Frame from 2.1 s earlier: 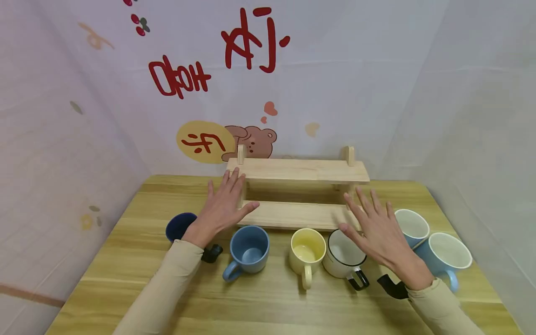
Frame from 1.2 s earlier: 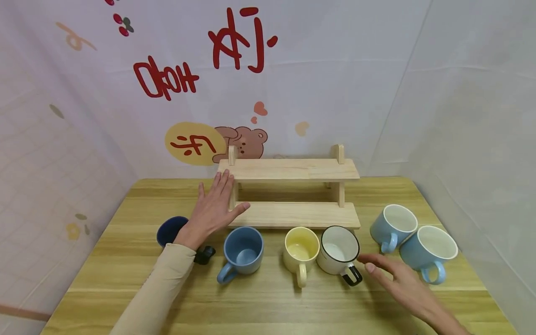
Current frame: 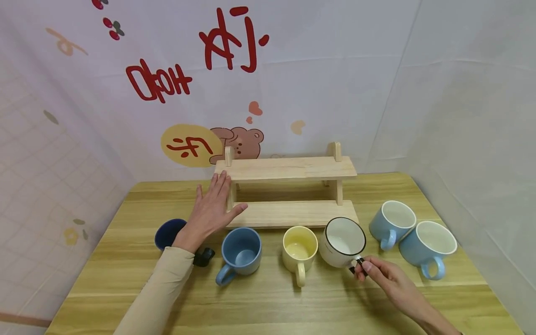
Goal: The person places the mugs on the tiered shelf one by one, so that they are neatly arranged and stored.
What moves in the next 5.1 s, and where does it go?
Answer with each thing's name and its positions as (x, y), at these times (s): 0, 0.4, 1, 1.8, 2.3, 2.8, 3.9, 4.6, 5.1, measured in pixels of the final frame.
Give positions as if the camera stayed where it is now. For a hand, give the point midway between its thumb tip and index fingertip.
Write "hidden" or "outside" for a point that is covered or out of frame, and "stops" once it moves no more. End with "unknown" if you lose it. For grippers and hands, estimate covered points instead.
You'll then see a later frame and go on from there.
white mug with black rim and handle: (342, 242) (345, 225) (339, 190) (336, 161) (329, 155) (326, 152) stops
right hand: (363, 272) (367, 256) (358, 219) (346, 178) (337, 167) (331, 163) (340, 171) (348, 216) (339, 250)

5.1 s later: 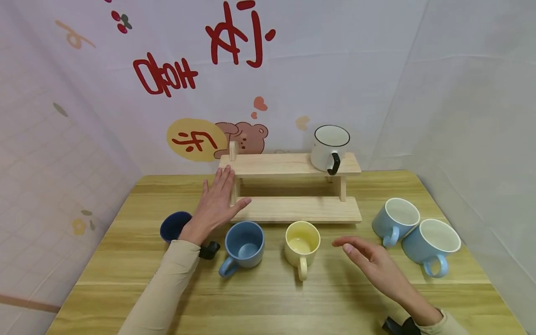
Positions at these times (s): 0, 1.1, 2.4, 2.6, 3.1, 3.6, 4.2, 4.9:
yellow mug: (302, 244) (302, 244) (305, 242) (306, 234) (307, 210) (305, 190) (297, 166) (292, 150)
right hand: (341, 245) (307, 275) (317, 270) (317, 262) (318, 238) (312, 218) (300, 188) (289, 164)

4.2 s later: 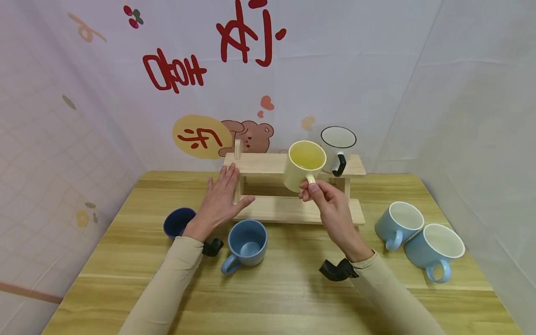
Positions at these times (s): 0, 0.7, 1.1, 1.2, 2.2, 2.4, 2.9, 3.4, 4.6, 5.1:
yellow mug: (304, 166) (298, 150) stops
slate blue mug: (248, 243) (248, 243) (248, 243) (248, 243) (248, 243) (248, 243) (248, 243) (248, 243) (248, 241) (246, 214)
left hand: (244, 183) (244, 183) (244, 184) (245, 184) (242, 193) (235, 206) (217, 239) (219, 261) (229, 266) (229, 242)
right hand: (306, 188) (296, 164) (293, 160) (293, 159) (309, 169) (313, 185) (314, 218) (320, 227) unknown

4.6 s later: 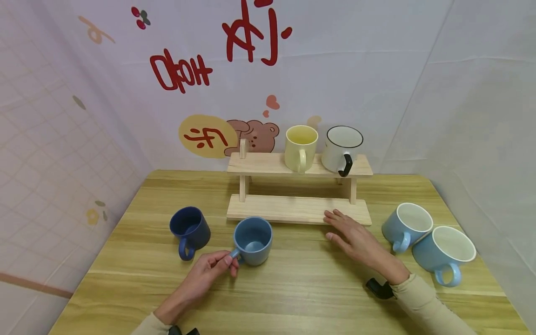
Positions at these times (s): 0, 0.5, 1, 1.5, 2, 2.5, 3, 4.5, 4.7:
slate blue mug: (253, 241) (251, 214) (248, 174) (255, 155) (259, 147) stops
left hand: (233, 265) (233, 242) (238, 204) (249, 177) (257, 162) (265, 158) (268, 158) (239, 202) (221, 208)

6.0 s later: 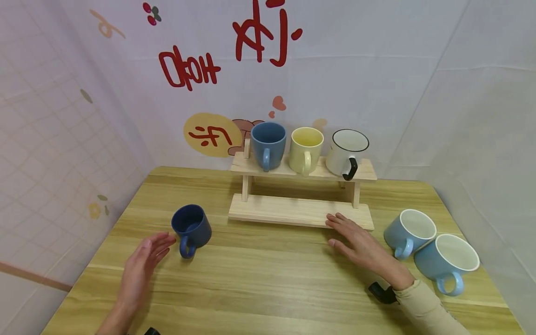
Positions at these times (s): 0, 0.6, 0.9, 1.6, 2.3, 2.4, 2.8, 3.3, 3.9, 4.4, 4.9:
dark navy mug: (191, 226) (191, 226) (192, 226) (192, 222) (214, 210) (215, 209) (227, 205) (240, 202) (253, 198) (261, 197) (264, 195)
left hand: (156, 240) (179, 249) (187, 247) (184, 248) (205, 235) (206, 234) (218, 230) (232, 225) (247, 219) (257, 215) (261, 213)

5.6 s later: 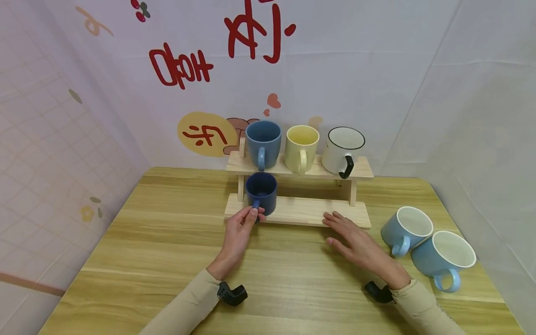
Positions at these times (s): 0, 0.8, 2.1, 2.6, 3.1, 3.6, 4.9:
left hand: (260, 211) (243, 212) (237, 206) stops
right hand: (326, 232) (326, 232) (377, 234) (412, 246) (417, 253) (410, 250) (409, 243)

